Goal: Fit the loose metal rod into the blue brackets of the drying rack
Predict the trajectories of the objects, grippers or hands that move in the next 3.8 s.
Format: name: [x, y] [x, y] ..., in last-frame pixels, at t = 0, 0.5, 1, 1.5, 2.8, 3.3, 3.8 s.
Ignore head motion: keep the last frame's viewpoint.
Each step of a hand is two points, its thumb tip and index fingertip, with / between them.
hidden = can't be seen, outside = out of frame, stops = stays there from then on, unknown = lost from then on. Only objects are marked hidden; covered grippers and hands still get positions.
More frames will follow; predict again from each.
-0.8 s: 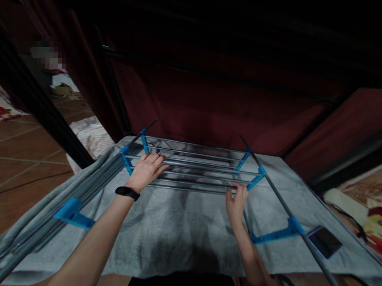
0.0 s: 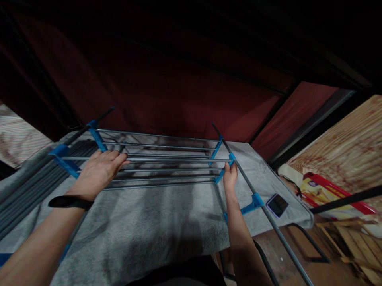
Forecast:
left hand: [128, 163]/[123, 165] [129, 164]/[123, 164] [126, 163]/[126, 149] [71, 158]/[65, 144] [63, 159]/[59, 146] [66, 159]/[61, 144] [70, 161]/[65, 141]

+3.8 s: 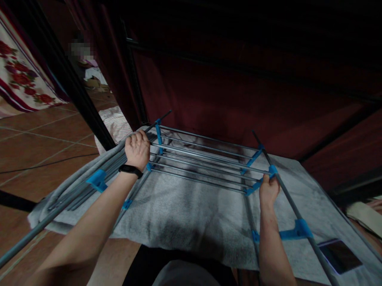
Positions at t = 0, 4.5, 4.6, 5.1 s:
gray metal rod: hidden hidden [186, 150] [192, 180]

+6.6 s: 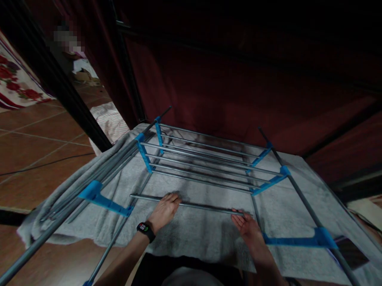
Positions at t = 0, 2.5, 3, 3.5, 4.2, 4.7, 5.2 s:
gray metal rod: [191, 205] [199, 209] [194, 208] [198, 204] [190, 203] [201, 204] [201, 204]
left hand: [178, 204]/[181, 206] [153, 164]/[153, 162] [170, 191]/[174, 184] [182, 203]/[187, 202] [182, 203]/[187, 201] [176, 202]/[182, 197] [174, 203]/[181, 197]
right hand: [243, 214]/[242, 214] [255, 186]/[256, 189] [235, 208]/[234, 202] [232, 214]/[233, 206] [247, 209]/[247, 209] [252, 208]/[251, 210] unknown

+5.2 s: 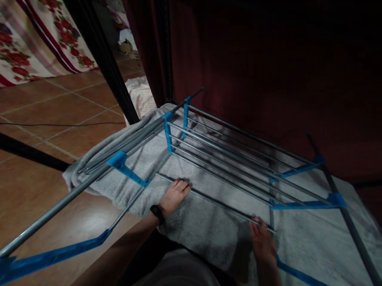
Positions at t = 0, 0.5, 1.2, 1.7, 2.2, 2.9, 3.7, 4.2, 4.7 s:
gray metal rod: [210, 199] [211, 201] [208, 205] [209, 203] [209, 206] [209, 204] [223, 211] [220, 208] [220, 208]
left hand: [184, 191]/[192, 187] [184, 188]/[189, 184] [182, 188]/[188, 185] [181, 189]/[187, 185] [180, 192]/[186, 187] [181, 191]/[185, 186] [180, 193]/[183, 184] [149, 187]/[133, 179] [149, 169]/[145, 178]

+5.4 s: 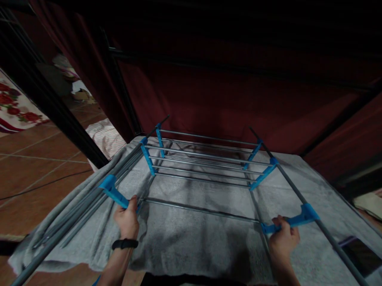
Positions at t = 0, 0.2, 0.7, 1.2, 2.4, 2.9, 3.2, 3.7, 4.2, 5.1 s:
gray metal rod: [199, 210] [199, 210] [199, 210] [199, 210] [205, 207] [201, 216] [198, 217] [199, 217] [201, 216] [191, 224]
left hand: [137, 196]/[134, 206] [138, 194]/[136, 204] [138, 195]/[135, 205] [137, 195]/[136, 204] [160, 218]/[155, 201] [175, 221]/[178, 214] [172, 221]/[175, 214] [174, 221]/[178, 214] [176, 219]/[180, 214] [173, 229]/[183, 221]
right hand: [279, 218]/[280, 219] [278, 217]/[279, 217] [278, 218]/[279, 220] [269, 230]/[276, 232] [232, 215]/[227, 212] [229, 219]/[225, 217] [226, 224]/[221, 221] [229, 225]/[224, 222] [230, 225]/[224, 221] [230, 231]/[223, 225]

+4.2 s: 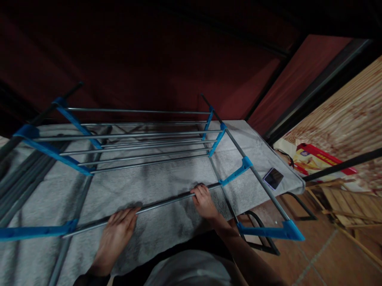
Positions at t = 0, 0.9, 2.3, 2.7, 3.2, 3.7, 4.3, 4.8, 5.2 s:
gray metal rod: [156, 205] [159, 210] [165, 211] [166, 210] [165, 208] [165, 207] [169, 206] [148, 211] [146, 209]
left hand: [135, 216]/[140, 208] [133, 227]/[145, 214] [145, 219]/[147, 218] [147, 216]/[148, 215] [146, 214]/[148, 213] [145, 214]/[147, 212] [149, 213]/[153, 211] [132, 221]/[135, 217] [137, 220]/[138, 211]
right hand: [194, 196]/[189, 195] [195, 200]/[189, 198] [204, 203]/[199, 198] [203, 201]/[198, 197] [202, 200]/[197, 196] [202, 199]/[197, 197] [204, 200]/[200, 196] [194, 196]/[186, 196] [198, 190]/[191, 189]

